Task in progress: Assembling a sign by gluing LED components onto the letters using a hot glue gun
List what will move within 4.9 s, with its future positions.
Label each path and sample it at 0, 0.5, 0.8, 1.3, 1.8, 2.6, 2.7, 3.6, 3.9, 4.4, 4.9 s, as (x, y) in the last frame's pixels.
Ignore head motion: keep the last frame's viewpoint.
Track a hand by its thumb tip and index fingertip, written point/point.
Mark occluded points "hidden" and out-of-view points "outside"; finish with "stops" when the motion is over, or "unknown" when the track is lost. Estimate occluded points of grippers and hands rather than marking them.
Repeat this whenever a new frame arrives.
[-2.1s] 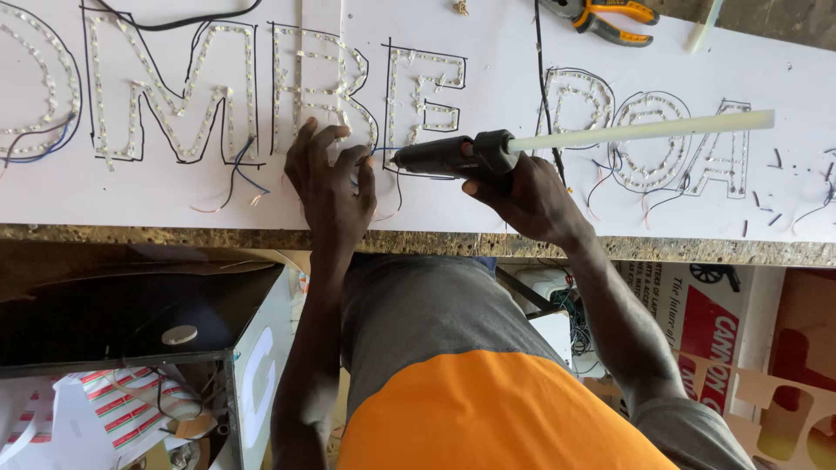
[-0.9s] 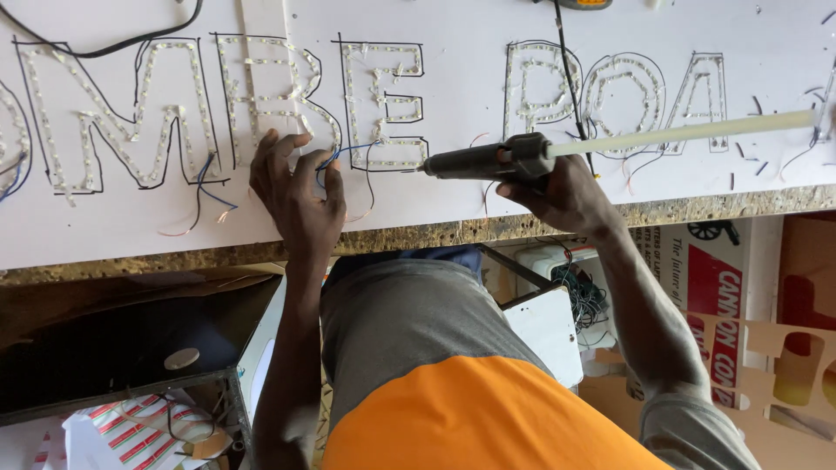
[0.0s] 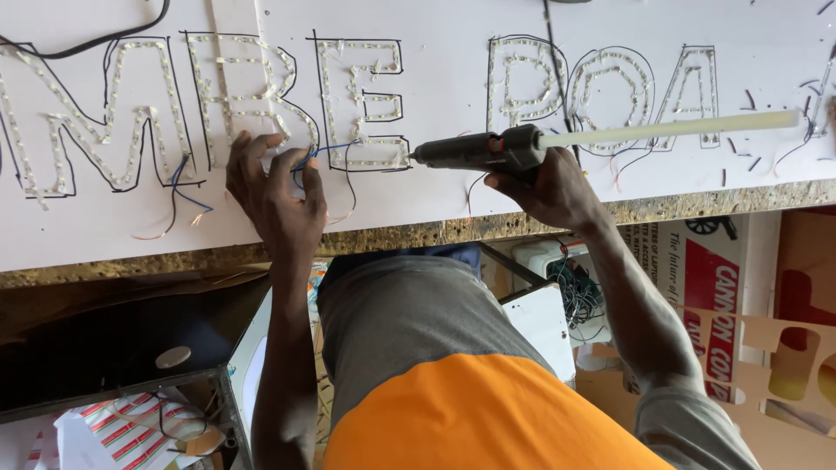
black hot glue gun: (491, 153) (490, 147) (481, 143) (479, 148) (477, 126) (473, 115) (470, 110) (477, 68) (470, 67) (466, 78) (362, 45)
left hand: (308, 161)/(305, 160) (306, 161)/(305, 160) (307, 161)/(304, 160) (307, 161)/(305, 161) (306, 161)/(303, 160) (306, 161)/(305, 161) (306, 160)/(304, 161) (304, 160)/(303, 158) (305, 157)/(303, 159) (307, 161)/(303, 161) (233, 189)/(231, 183)
right hand: (489, 180)/(507, 179) (487, 179)/(508, 179) (473, 169)/(489, 164) (476, 173)/(493, 166) (463, 156)/(483, 140) (463, 140)/(487, 131) (460, 141)/(486, 132) (465, 94)/(479, 65) (459, 95)/(475, 69) (453, 110)/(469, 96) (359, 87)/(363, 63)

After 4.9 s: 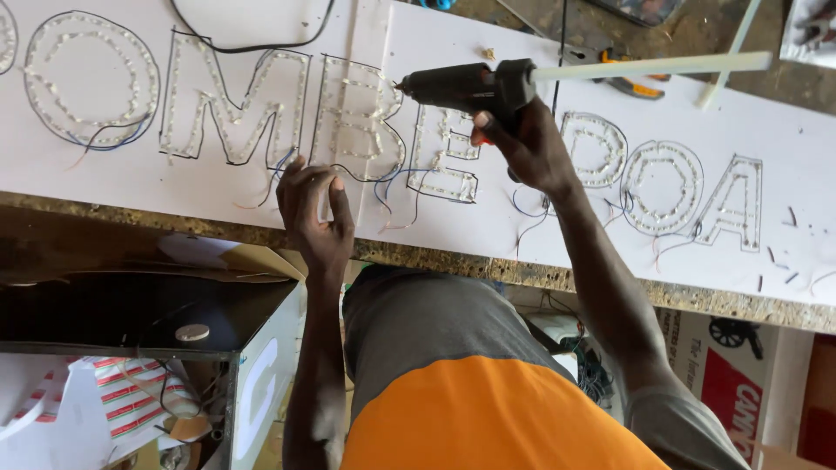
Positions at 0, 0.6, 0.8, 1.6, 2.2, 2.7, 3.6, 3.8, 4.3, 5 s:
black hot glue gun: (481, 90) (413, 66) (405, 72) (389, 45) (384, 52) (387, 78) (385, 87) (376, 88) (368, 94) (388, 106)
left hand: (337, 179)/(337, 174) (300, 176)/(303, 174) (301, 176)/(304, 171) (301, 172)/(305, 172) stops
right hand: (470, 120)/(475, 104) (411, 94)/(429, 79) (403, 98)/(408, 60) (384, 71)/(400, 50) (376, 75)/(396, 64) (381, 102)/(409, 97) (377, 113)/(404, 107) (373, 112)/(398, 110) (364, 118)/(391, 123) (384, 129)/(408, 131)

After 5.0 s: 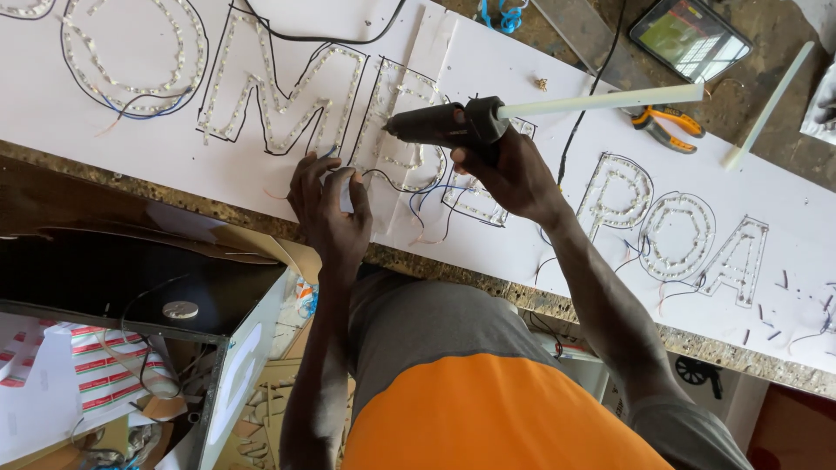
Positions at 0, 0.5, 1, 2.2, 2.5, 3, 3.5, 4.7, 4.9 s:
black hot glue gun: (457, 127) (428, 150) (437, 155) (475, 163) (472, 165) (449, 149) (498, 168) (498, 156) (495, 156)
left hand: (353, 174)/(355, 174) (324, 185)/(326, 171) (328, 185)/(332, 174) (356, 181)/(353, 189) (360, 190)/(355, 197) (349, 200)/(352, 200) (346, 205)/(357, 190) (390, 203)/(394, 198) (390, 202)/(392, 199)
right hand: (451, 150)/(470, 153) (428, 175)/(445, 175) (434, 181)/(452, 177) (469, 187)/(487, 182) (468, 193)/(485, 183) (439, 175)/(464, 167) (485, 191)/(503, 188) (487, 178)/(502, 176) (487, 179)/(504, 176)

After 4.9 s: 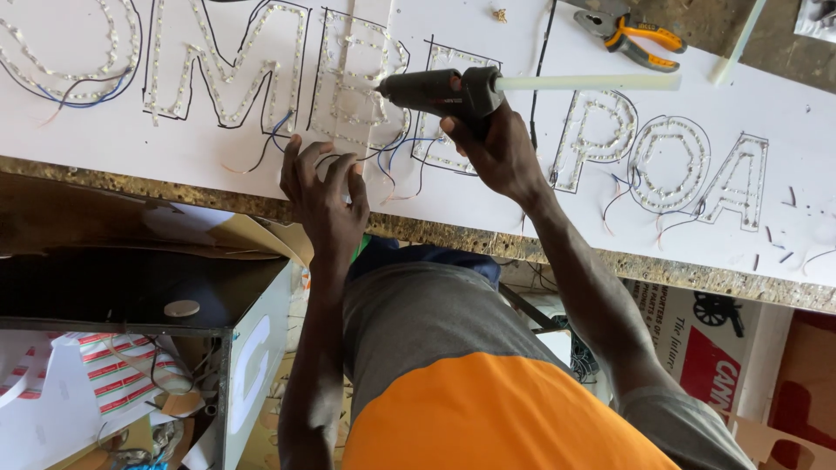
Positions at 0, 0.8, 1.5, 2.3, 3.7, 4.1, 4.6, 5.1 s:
black hot glue gun: (449, 94) (449, 85) (466, 63) (487, 57) (477, 96) (490, 83) (484, 119) (485, 124)
right hand: (444, 120)/(464, 116) (439, 115)/(468, 112) (458, 91)/(469, 77) (480, 84)/(488, 44) (471, 123)/(484, 115) (484, 111)/(494, 105) (482, 149)/(491, 137) (481, 152)/(493, 130)

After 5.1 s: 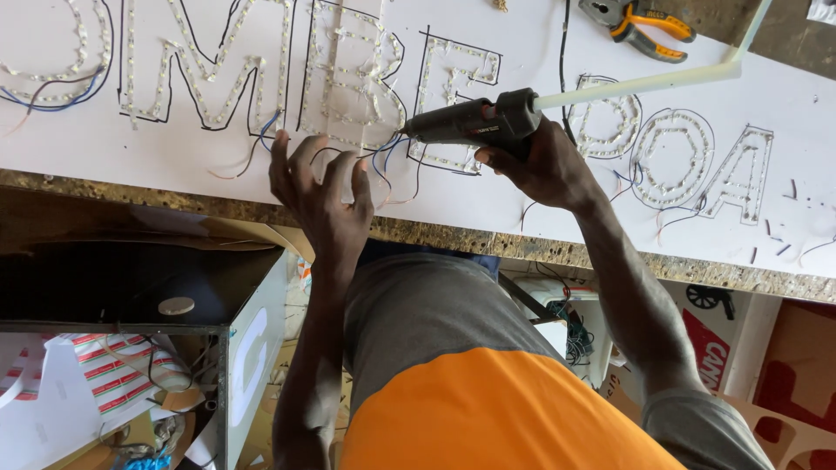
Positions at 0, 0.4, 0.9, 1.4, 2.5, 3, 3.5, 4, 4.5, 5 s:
black hot glue gun: (483, 124) (484, 125) (481, 126) (485, 127) (490, 129) (496, 134) (525, 140) (515, 141) (499, 130) (489, 133)
left hand: (361, 159)/(356, 159) (384, 169)/(395, 155) (387, 180)/(399, 160) (381, 183)/(395, 154) (385, 183)/(402, 160) (390, 186)/(405, 163) (387, 177)/(399, 159) (392, 163)/(392, 150) stops
right hand: (479, 154)/(492, 130) (481, 151)/(492, 124) (481, 159)/(486, 133) (480, 157)/(489, 131) (490, 162)/(490, 135) (500, 161)/(527, 156) (522, 178)/(535, 167) (514, 172)/(521, 158) (496, 164)/(503, 139) (486, 160)/(491, 136)

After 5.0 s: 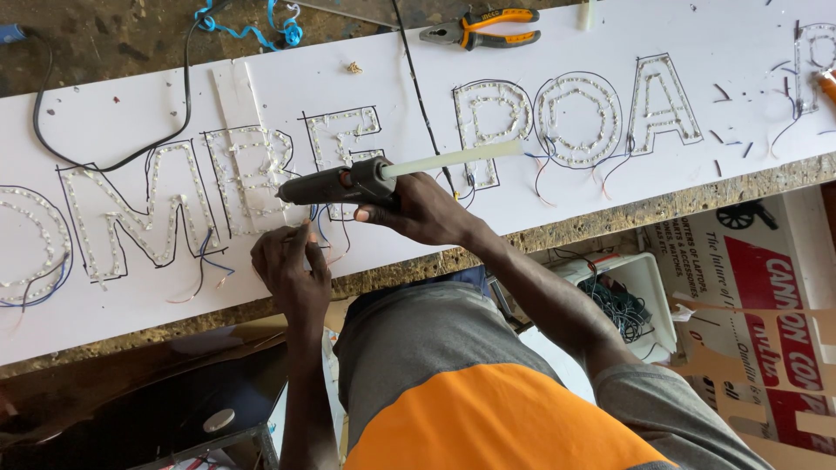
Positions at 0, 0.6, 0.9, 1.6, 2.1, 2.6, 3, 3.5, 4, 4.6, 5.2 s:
black hot glue gun: (347, 185) (347, 189) (343, 192) (347, 177) (334, 206) (331, 208) (333, 191) (562, 93) (717, 112) (485, 103) (407, 112)
left hand: (308, 234)/(309, 222) (307, 235)/(309, 224) (309, 236)/(311, 224) (307, 240)/(307, 229) (306, 244)/(298, 244) (303, 247)/(298, 249) (298, 250)/(299, 249) (279, 257)/(268, 247) (348, 209)/(349, 200) (435, 208)/(439, 160) (440, 206)/(431, 169)
right hand: (350, 209)/(356, 185) (352, 215)/(357, 188) (352, 222)/(358, 194) (352, 208)/(361, 200) (344, 230)/(352, 217) (337, 233)/(353, 216) (342, 217)/(369, 207) (552, 129)/(553, 89) (723, 127)/(700, 85) (491, 154)/(463, 130) (418, 186)/(436, 113)

